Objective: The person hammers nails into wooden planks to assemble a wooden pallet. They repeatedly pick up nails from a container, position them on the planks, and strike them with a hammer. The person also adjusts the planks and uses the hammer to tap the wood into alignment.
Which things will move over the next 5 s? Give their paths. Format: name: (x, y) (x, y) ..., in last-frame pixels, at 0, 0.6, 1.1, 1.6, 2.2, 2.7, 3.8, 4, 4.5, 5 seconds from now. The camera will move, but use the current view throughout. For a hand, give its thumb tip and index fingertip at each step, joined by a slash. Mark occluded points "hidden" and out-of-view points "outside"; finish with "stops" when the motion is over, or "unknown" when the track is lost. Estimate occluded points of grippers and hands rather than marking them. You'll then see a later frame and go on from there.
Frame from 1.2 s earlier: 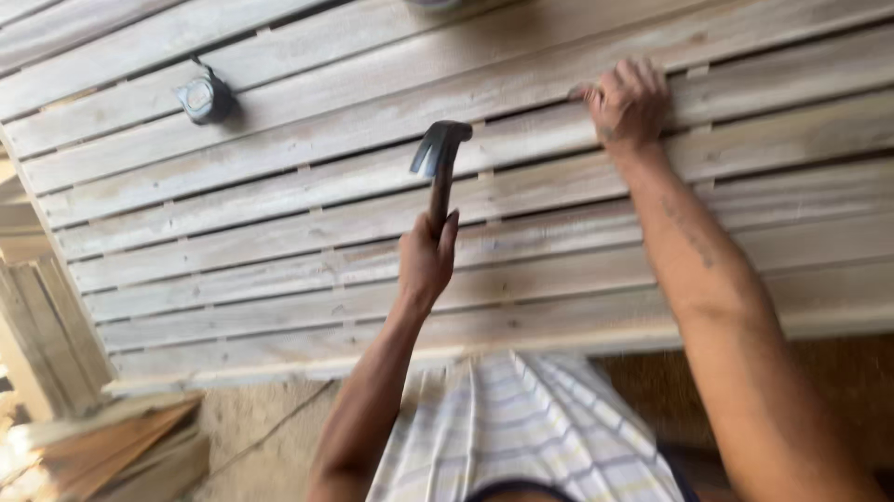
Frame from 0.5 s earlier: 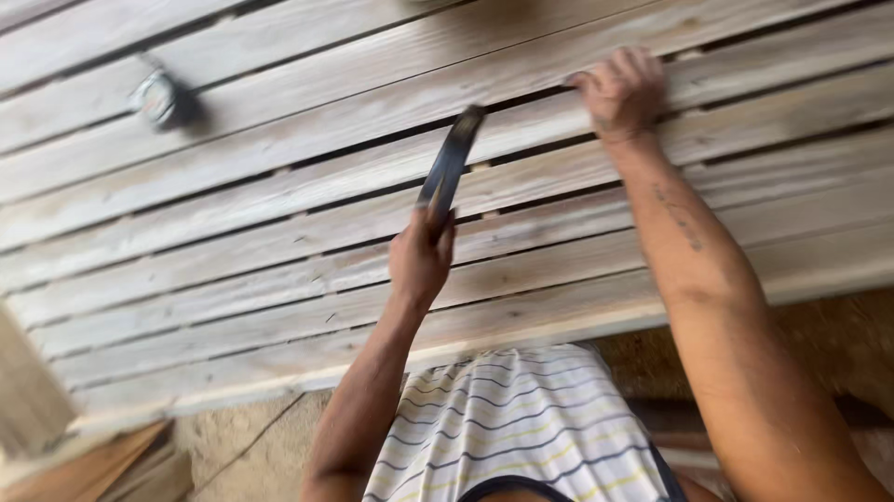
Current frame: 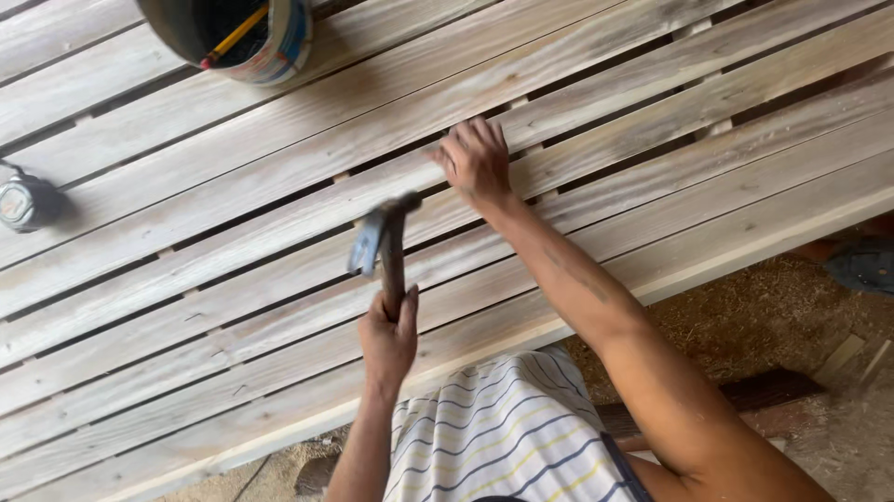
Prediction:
claw hammer with wooden handle: (390, 254) (452, 287) (473, 283) (496, 234) (478, 246) (480, 229) (521, 300) (517, 299) stops
left hand: (412, 291)/(404, 309) (461, 327)/(448, 339) (489, 313)/(479, 328) (513, 258)/(503, 277) (502, 274)/(497, 291) (504, 258)/(497, 281) (506, 335)/(491, 318) stops
right hand: (430, 150)/(450, 152) (604, 118)/(644, 65) (594, 128)/(598, 33) (595, 131)/(598, 48) (595, 126)/(594, 43) (590, 125)/(596, 40) (865, 10)/outside (852, 24)/outside (848, 47)/(843, 57) (865, 38)/(873, 60)

